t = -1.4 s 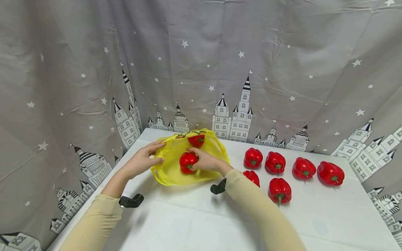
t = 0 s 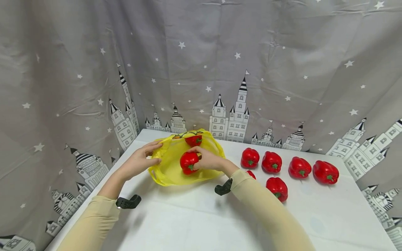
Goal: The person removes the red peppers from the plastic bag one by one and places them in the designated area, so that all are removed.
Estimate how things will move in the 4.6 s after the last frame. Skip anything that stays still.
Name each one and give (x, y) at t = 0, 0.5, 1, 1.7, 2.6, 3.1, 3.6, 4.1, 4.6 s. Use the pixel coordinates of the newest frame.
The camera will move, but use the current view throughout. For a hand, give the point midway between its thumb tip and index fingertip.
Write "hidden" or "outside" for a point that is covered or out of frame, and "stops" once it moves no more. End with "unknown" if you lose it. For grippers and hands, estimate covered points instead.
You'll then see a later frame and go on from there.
red bell pepper: (190, 162) (204, 161) (235, 159) (281, 167) (305, 190) (305, 194) stops
right hand: (183, 160) (198, 158) (228, 157) (273, 166) (297, 187) (296, 190) stops

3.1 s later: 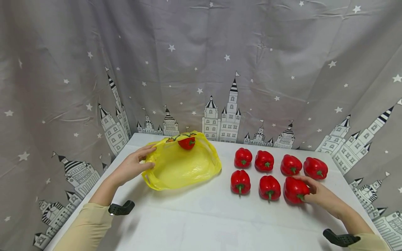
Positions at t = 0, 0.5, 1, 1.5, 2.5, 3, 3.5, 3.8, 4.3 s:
right hand: (288, 187) (288, 188) (289, 189) (290, 189) (297, 179) (250, 166) (200, 157) (189, 152) (183, 147)

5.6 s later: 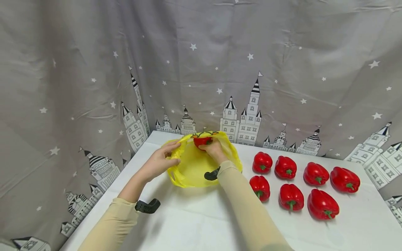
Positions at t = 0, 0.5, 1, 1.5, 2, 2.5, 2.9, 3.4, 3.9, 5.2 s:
red bell pepper: (202, 142) (202, 149) (202, 160) (203, 167) (202, 169) (201, 170) (201, 170) (201, 170) (201, 170) (240, 162)
left hand: (174, 151) (175, 151) (173, 153) (173, 154) (171, 155) (170, 156) (170, 156) (170, 157) (171, 157) (173, 159)
right hand: (196, 143) (196, 150) (198, 160) (197, 168) (201, 170) (201, 168) (194, 165) (192, 165) (192, 165) (230, 158)

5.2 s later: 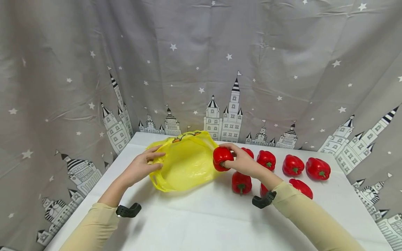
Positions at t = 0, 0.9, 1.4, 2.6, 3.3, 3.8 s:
red bell pepper: (222, 158) (287, 164) (316, 171) (328, 196) stops
right hand: (213, 155) (278, 161) (305, 166) (318, 190) stops

